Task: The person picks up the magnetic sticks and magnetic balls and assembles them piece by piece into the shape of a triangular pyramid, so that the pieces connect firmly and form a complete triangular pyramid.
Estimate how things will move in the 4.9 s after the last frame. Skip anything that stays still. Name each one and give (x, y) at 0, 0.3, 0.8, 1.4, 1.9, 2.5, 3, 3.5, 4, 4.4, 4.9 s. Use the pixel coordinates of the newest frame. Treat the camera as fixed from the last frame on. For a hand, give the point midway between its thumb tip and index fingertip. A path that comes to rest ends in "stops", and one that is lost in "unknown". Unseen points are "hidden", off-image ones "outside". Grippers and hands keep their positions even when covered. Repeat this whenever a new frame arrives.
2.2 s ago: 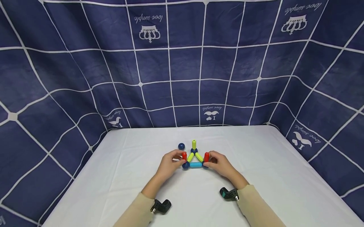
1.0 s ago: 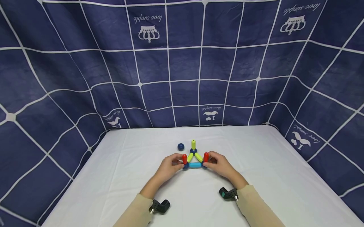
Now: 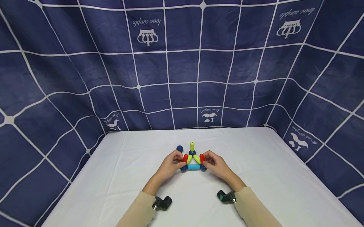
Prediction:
left hand: (182, 163) (183, 162) (184, 162) (184, 162) (184, 163) (184, 163) (184, 163) (184, 163) (184, 163) (183, 163) (177, 156)
right hand: (201, 162) (199, 162) (198, 162) (198, 162) (199, 150) (189, 144) (189, 147) (190, 149) (194, 148) (199, 160) (200, 165)

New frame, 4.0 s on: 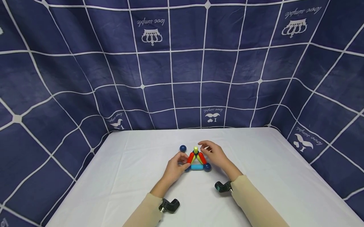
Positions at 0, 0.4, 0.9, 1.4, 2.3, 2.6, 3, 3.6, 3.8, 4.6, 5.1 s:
dark blue magnetic ball: (183, 148) (183, 148) (183, 148) (183, 147) (182, 148) (183, 144) (193, 143) (195, 146) (195, 146) (196, 149) (195, 150)
left hand: (187, 163) (187, 163) (180, 156) (181, 149) (180, 148) (180, 144) (190, 144) (193, 147) (192, 150) (192, 152) (192, 153)
right hand: (198, 148) (203, 160) (204, 165) (204, 167) (204, 167) (204, 166) (204, 166) (204, 165) (202, 161) stops

